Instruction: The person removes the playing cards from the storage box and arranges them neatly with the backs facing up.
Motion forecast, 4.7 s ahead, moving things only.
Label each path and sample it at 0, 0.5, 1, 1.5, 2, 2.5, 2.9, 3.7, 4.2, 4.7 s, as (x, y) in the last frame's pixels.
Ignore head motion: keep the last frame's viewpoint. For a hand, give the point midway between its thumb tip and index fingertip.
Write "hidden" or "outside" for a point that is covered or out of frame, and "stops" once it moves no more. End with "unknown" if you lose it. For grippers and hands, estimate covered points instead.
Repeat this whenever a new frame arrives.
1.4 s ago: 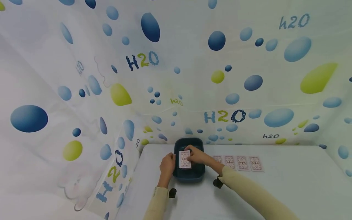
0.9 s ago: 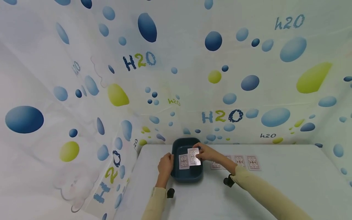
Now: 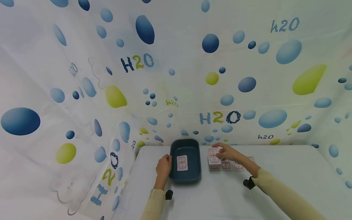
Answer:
red-backed playing card: (214, 156) (225, 157) (236, 157) (246, 160) (258, 163) (265, 163) stops
right hand: (210, 151) (220, 151) (231, 152) (241, 156) (254, 158) (260, 158) (260, 159) (256, 153) (238, 152) (219, 151)

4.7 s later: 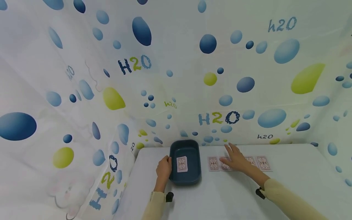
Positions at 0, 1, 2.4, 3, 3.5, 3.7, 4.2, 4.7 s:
red-backed playing card: (182, 164) (182, 164) (181, 162) (181, 161) (179, 159) (182, 159) (192, 158) (202, 156)
right hand: (219, 152) (178, 154) (176, 160) (178, 156) (176, 154) (179, 155) (188, 153) (199, 150)

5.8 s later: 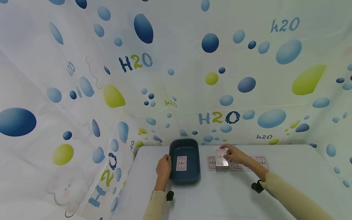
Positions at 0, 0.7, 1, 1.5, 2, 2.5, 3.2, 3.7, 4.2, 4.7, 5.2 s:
red-backed playing card: (222, 158) (237, 161) (248, 159) (262, 161) (277, 165) stops
right hand: (218, 152) (232, 155) (244, 154) (258, 156) (271, 160) (271, 158) (273, 158) (263, 157) (240, 155) (221, 152) (204, 151)

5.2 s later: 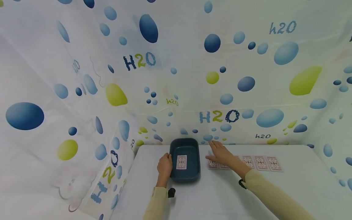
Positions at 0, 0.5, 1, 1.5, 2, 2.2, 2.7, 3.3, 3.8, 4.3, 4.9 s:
red-backed playing card: (181, 162) (181, 162) (181, 162) (181, 162) (180, 161) (180, 161) (181, 162) (183, 159) (192, 157) (201, 156) (215, 156)
right hand: (204, 149) (188, 152) (175, 157) (176, 159) (175, 160) (175, 160) (177, 157) (180, 155) (189, 153) (198, 151) (210, 150)

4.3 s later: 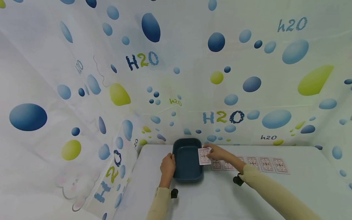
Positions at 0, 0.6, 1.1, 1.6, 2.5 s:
red-backed playing card: (204, 156) (218, 157) (229, 157) (239, 158) (263, 163)
right hand: (201, 152) (214, 152) (225, 152) (234, 153) (258, 158)

